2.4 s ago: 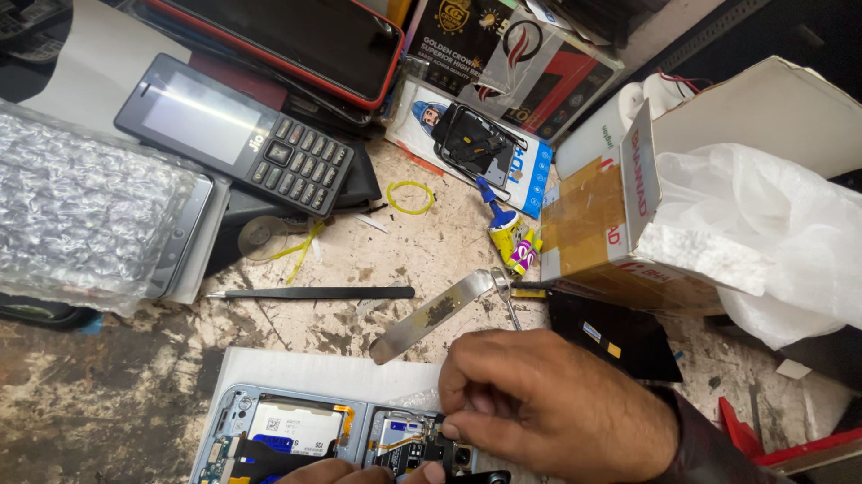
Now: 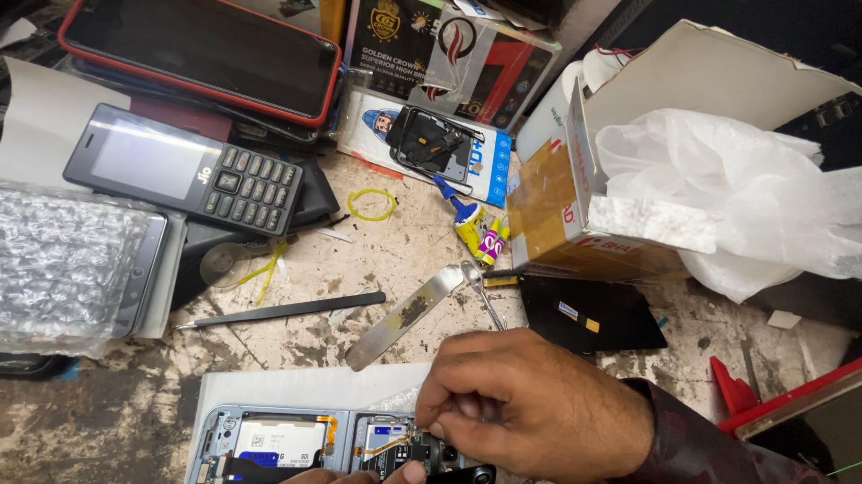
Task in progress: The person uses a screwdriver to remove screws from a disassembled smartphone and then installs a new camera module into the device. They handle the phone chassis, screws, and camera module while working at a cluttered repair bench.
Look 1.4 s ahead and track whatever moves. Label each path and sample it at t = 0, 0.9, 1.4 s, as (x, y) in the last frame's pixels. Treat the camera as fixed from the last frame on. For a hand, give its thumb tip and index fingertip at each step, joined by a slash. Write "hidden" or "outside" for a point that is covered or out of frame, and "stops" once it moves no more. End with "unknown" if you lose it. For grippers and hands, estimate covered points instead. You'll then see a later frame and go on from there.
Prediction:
right hand: (446, 427)/(430, 422) (443, 441)/(438, 428) (436, 431)/(446, 404)

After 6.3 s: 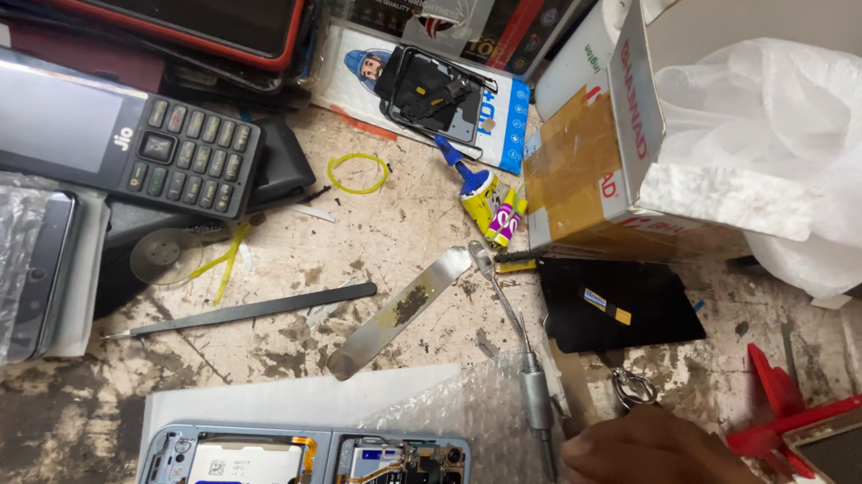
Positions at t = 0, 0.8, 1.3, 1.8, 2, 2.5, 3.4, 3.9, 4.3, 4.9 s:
silver precision screwdriver: (537, 403) (539, 383) (638, 372) (573, 388) (566, 398) (564, 398) (552, 387) (545, 382) (539, 372) (555, 383)
black phone cover panel with two camera rings: hidden hidden (447, 459) (399, 453) (365, 452) (354, 454) (378, 369) (376, 360) (382, 366) (385, 420)
right hand: (582, 457)/(573, 425) (538, 405)/(556, 357) (650, 399)/(667, 381) (577, 417)/(589, 400) (566, 427)/(581, 413) (559, 427)/(574, 406) (551, 421)/(568, 397) (546, 420)/(561, 394) (539, 410)/(554, 392) (556, 419)/(574, 400)

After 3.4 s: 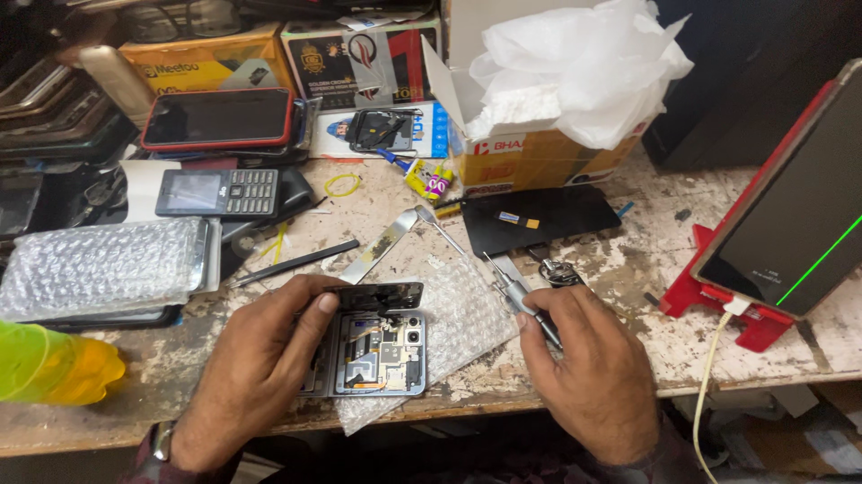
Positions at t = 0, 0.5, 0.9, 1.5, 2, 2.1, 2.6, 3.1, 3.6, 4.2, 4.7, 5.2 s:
black phone cover panel with two camera rings: (377, 297) (378, 294) (381, 297) (384, 325) (391, 313) (393, 313) (396, 320) (409, 347) (411, 360) (408, 365) (400, 358) (401, 358)
left hand: (332, 302)/(338, 296) (334, 301)/(335, 292) (334, 306)/(341, 296) (328, 353)/(348, 328) (339, 336)/(351, 306) (339, 335)/(352, 306) (345, 350)/(359, 320) (356, 402)/(368, 364) (376, 415)/(378, 370) (409, 414)/(403, 317) (398, 408)/(383, 311) (402, 412)/(396, 310)
right hand: (525, 322)/(536, 303) (522, 323)/(534, 304) (522, 323)/(537, 310) (527, 319)/(541, 304) (380, 401)/(363, 370) (382, 398)/(367, 373) (389, 406)/(387, 390) (510, 329)/(499, 319) (485, 336)/(474, 322) (504, 315)/(493, 309) (497, 343)/(480, 341) (493, 335)/(478, 330)

